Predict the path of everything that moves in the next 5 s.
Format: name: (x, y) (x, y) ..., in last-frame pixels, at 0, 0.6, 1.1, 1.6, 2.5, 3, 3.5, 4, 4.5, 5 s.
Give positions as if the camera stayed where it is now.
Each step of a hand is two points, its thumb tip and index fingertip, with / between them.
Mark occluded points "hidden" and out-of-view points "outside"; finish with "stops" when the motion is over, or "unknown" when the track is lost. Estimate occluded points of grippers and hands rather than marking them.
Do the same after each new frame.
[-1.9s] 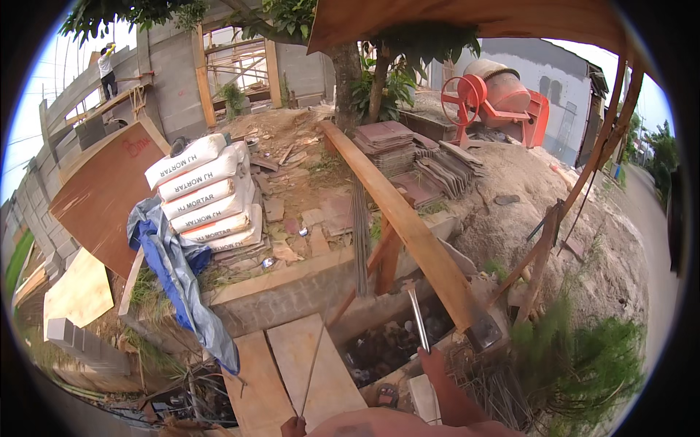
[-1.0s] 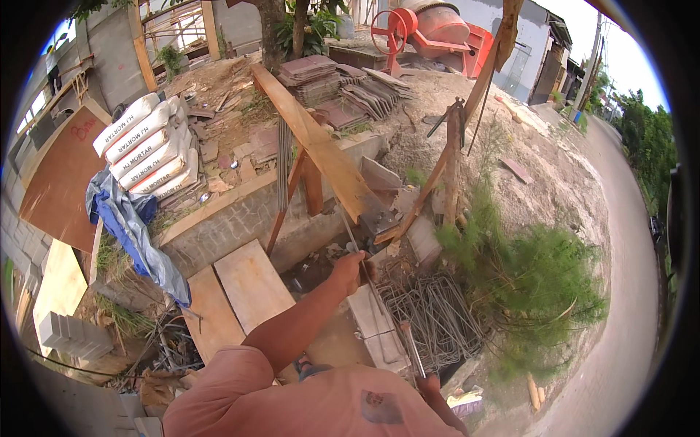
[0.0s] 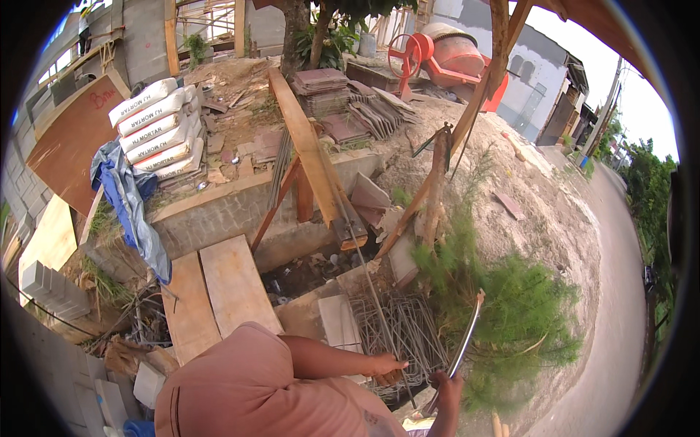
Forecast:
steel rebar rod: (373, 293) (362, 261) (362, 263) (361, 259) (360, 254) (355, 255) (347, 263) (357, 264) (363, 265) (363, 257)
metal rebar bending wrench: (464, 342) (421, 330) (430, 356) (427, 351) (428, 350) (424, 364) (413, 365) (401, 306) (409, 298) (416, 276)
left hand: (409, 363)/(399, 371) (333, 303)/(333, 307) (348, 203)/(338, 190) (349, 204)/(341, 191) (348, 206)/(341, 192) (346, 207)/(339, 193) (340, 207)/(334, 194) (342, 206)/(339, 191) (346, 206)/(343, 191) (347, 205)/(346, 191)
right hand: (436, 372)/(438, 370) (395, 365)/(405, 366) (400, 390)/(410, 396) (395, 382)/(402, 395) (396, 385)/(403, 395) (393, 392)/(407, 399) (388, 398)/(399, 403) (413, 331)/(420, 335) (434, 307)/(437, 306) (443, 270)/(446, 271)

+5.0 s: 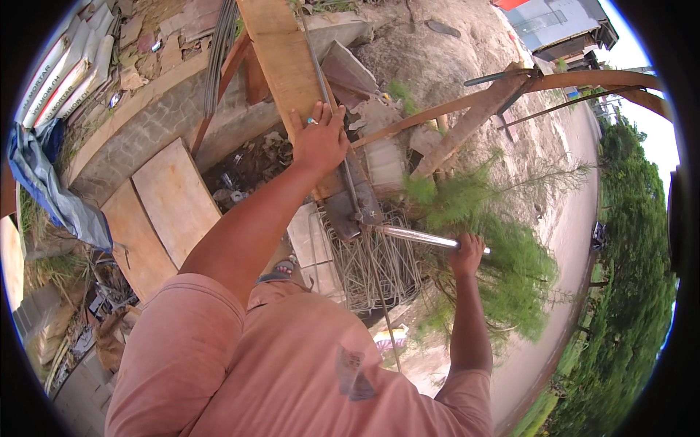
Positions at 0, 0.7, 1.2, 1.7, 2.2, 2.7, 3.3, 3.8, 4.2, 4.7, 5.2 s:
steel rebar rod: (360, 216) (360, 223) (359, 220) (362, 231) (368, 264) (367, 273) (323, 231) (321, 211) (334, 205) (332, 199) (333, 196)
metal rebar bending wrench: (421, 237) (425, 221) (420, 204) (417, 184) (419, 179) (474, 197) (406, 252) (389, 252) (387, 274) (354, 288) (403, 281)
left hand: (341, 133)/(338, 107) (338, 131)/(336, 104) (314, 164)/(294, 141) (378, 297)/(386, 302) (387, 334)/(392, 336) (377, 409)/(376, 417) (205, 370)/(197, 374) (194, 374)/(187, 376) (155, 334)/(148, 333) (127, 259)/(124, 253) (152, 270)/(141, 274)
right hand: (454, 239)/(459, 243) (458, 216)/(461, 217) (454, 206)/(458, 206) (451, 189)/(456, 188) (444, 193)/(449, 188) (459, 196)/(467, 189) (418, 275)/(429, 275) (404, 294)/(413, 294) (388, 316)/(396, 323) (343, 334)/(349, 340) (368, 320)/(376, 317)

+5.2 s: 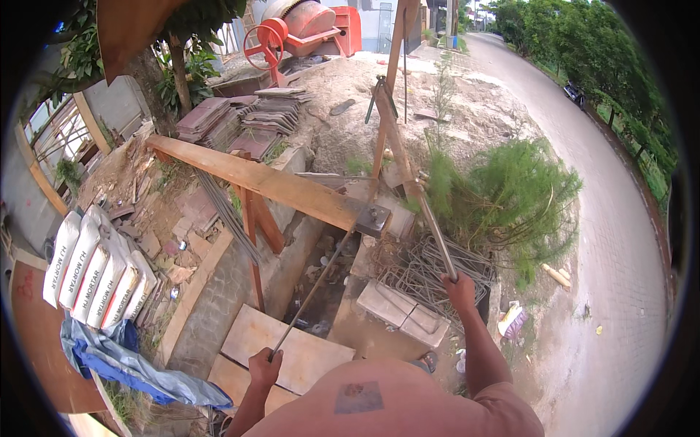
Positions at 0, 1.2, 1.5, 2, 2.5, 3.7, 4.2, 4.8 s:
steel rebar rod: (357, 224) (346, 222) (340, 225) (333, 216) (335, 215) (337, 217) (338, 219) (332, 206)
metal rebar bending wrench: (437, 235) (426, 212) (426, 231) (424, 227) (427, 228) (435, 223) (433, 218) (408, 205)
left hand: (278, 350)/(270, 360) (290, 338)/(288, 350) (264, 326)/(256, 341) (244, 302)/(235, 315) (243, 297)/(233, 308) (243, 306)/(235, 317) (244, 308)/(236, 319) (401, 285)/(398, 291)
right hand: (444, 275)/(451, 274) (449, 242)/(457, 242) (443, 260)/(451, 261) (438, 263)/(444, 266) (439, 266)/(446, 268) (457, 202)/(461, 199) (453, 196)/(449, 194) (434, 192)/(434, 191)

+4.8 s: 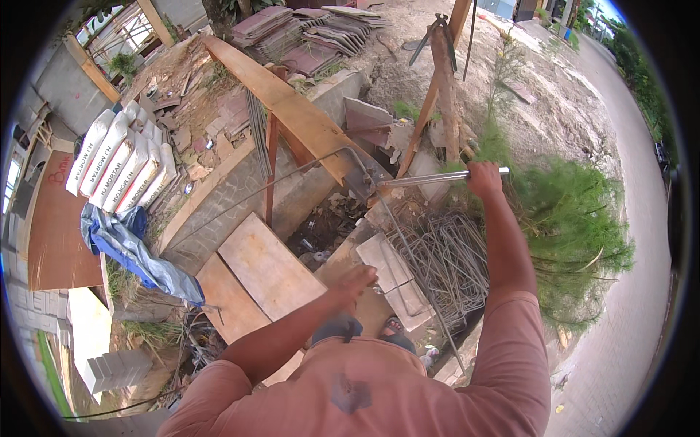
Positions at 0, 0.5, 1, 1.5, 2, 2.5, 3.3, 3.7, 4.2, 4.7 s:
steel rebar rod: (334, 152) (339, 160) (342, 150) (337, 149) (348, 146) (335, 157) (358, 151) (358, 146) (349, 148) (323, 20)
metal rebar bending wrench: (435, 178) (443, 189) (414, 227) (406, 237) (392, 241) (416, 246) (414, 238) (393, 241) (420, 247) (472, 193)
left hand: (371, 270)/(372, 272) (390, 314)/(392, 329) (287, 267)/(280, 273) (278, 271)/(271, 277) (273, 236)/(266, 237) (226, 208)/(228, 212) (230, 217)/(227, 226) (226, 216)/(222, 226) (214, 242)/(211, 254) (224, 280)/(233, 289)
right hand: (472, 177)/(472, 175) (474, 200)/(477, 199) (433, 268)/(446, 272) (423, 279)/(438, 288) (398, 291)/(411, 305) (418, 300)/(432, 310) (424, 292)/(440, 306) (397, 292)/(409, 309) (430, 296)/(442, 307) (433, 260)/(437, 273)

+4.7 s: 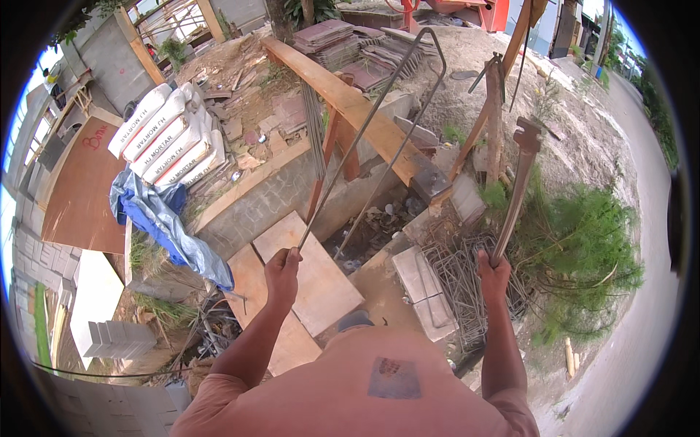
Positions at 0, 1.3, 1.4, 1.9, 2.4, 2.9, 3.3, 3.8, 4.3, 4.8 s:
steel rebar rod: (416, 44) (466, 1) (463, 1) (407, 22) (366, 51) (370, 123) (370, 112) stops
metal rebar bending wrench: (515, 199) (456, 209) (450, 203) (480, 210) (465, 201) (488, 212) (478, 203) (504, 218) (493, 245) (495, 219)
left hand: (297, 247)/(301, 260) outside outside (403, 4)/(415, 22) (348, 57)/(337, 69) (356, 124)/(350, 123) (365, 122)/(353, 112) stops
right hand: (481, 253)/(483, 266) (437, 260)/(439, 268) (434, 257)/(436, 265) (450, 242)/(454, 249) (453, 249)/(460, 249) (471, 259)/(479, 261) (463, 242)/(468, 246) (498, 263)/(507, 269) (538, 247)/(539, 246) (528, 200)/(525, 197)

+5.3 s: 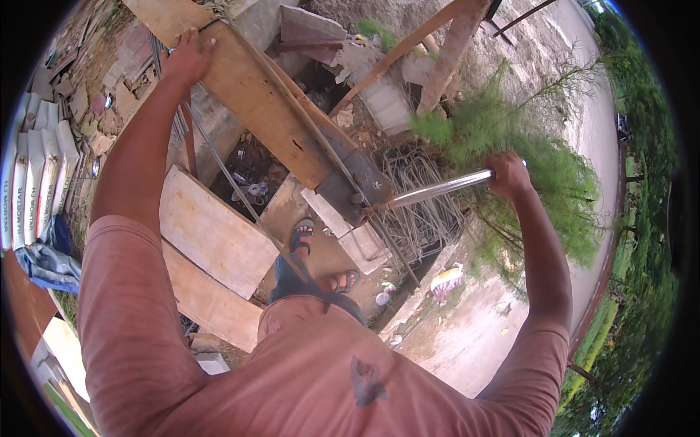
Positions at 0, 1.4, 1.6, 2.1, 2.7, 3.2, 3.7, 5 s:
steel rebar rod: (221, 20) (234, 17) (235, 15) (245, 8) (236, 15) (220, 23) (222, 26) outside
metal rebar bending wrench: (437, 190) (407, 252) (399, 255) (402, 258) (383, 267) (336, 252) (251, 202) (560, 120)
left hand: (211, 42)/(192, 28) (226, 36)/(204, 21) (225, 35)/(206, 20) (232, 26)/(211, 13) (225, 34)/(205, 20) (211, 44)/(193, 29) (213, 49)/(195, 34) outside
right hand: (494, 172)/(487, 169) (435, 309)/(439, 314) (425, 312)/(429, 319) (413, 326)/(418, 330) (388, 330)/(394, 341) (362, 299)/(372, 300) (282, 268)/(290, 260) (464, 191)/(458, 207)

